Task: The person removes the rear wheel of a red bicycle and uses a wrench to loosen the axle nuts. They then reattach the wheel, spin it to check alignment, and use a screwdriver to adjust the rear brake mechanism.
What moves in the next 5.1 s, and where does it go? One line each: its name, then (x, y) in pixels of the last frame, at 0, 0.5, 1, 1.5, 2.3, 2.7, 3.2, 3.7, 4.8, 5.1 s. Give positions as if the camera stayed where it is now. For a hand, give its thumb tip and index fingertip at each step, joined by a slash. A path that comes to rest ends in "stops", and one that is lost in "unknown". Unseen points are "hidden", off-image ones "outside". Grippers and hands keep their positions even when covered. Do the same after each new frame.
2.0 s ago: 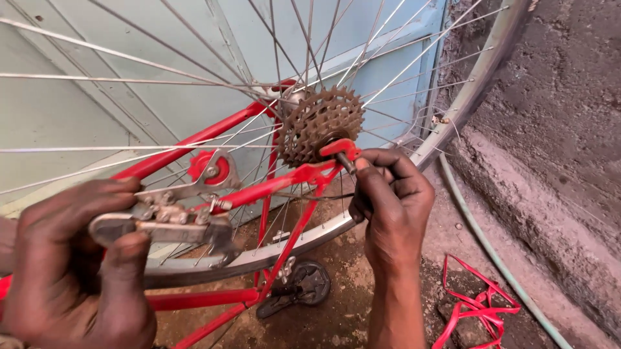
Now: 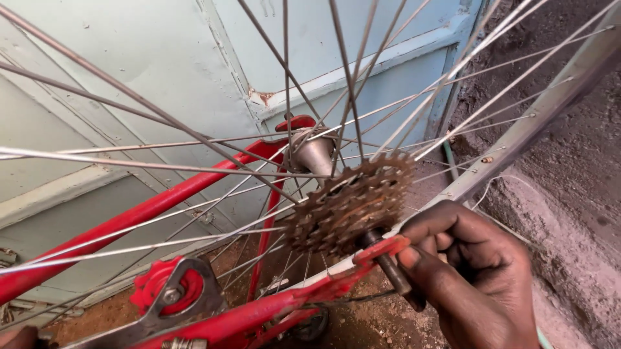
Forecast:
rear derailleur with red pulley: hidden (117, 346) outside hidden hidden hidden hidden outside (415, 323) (427, 326)
small metal axle nut: hidden (489, 250) (533, 329) outside (518, 348) (430, 313) (424, 294) (377, 315) (378, 308) (382, 313)
black gear cable with bare wire end: (378, 295) outside outside hidden hidden hidden hidden hidden hidden hidden
right hand: (402, 248)/(393, 249) (504, 264)/(503, 251) outside/(586, 322) outside outside (414, 335)/(456, 316) (419, 314)/(444, 291) (368, 342)/(399, 323) outside outside/(379, 320)

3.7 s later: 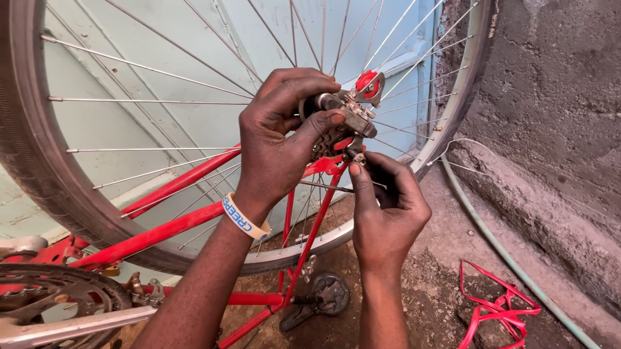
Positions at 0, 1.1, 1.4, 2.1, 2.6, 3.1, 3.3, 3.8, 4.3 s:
small metal axle nut: (359, 159) (359, 155) (361, 156) (361, 154) (361, 154) (360, 153) (360, 152) (364, 144) (364, 144)
right hand: (355, 165)/(367, 155) (355, 179)/(352, 182) (347, 177)/(361, 163) (346, 178)/(347, 203) (341, 179)/(344, 202) (358, 163)/(372, 155) (354, 155)/(364, 159) (367, 146)/(370, 185) (363, 147)/(371, 184)

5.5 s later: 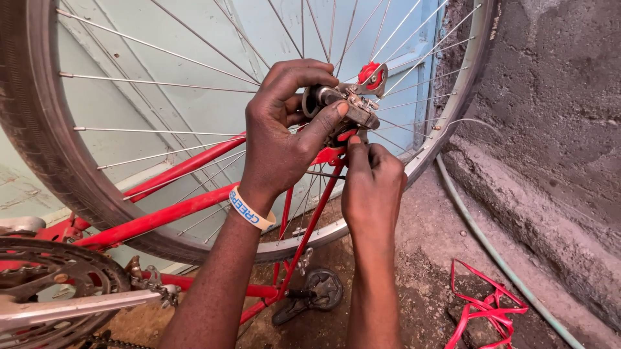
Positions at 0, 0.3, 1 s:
rear derailleur with red pulley: (353, 104) (351, 102) (375, 101)
small metal axle nut: (360, 138) (360, 134) (374, 144)
left hand: (341, 104)/(337, 88) (339, 103)/(329, 80) (267, 314)/(261, 295)
right hand: (359, 140)/(366, 178) (359, 137)/(350, 154) (395, 206)/(390, 217)

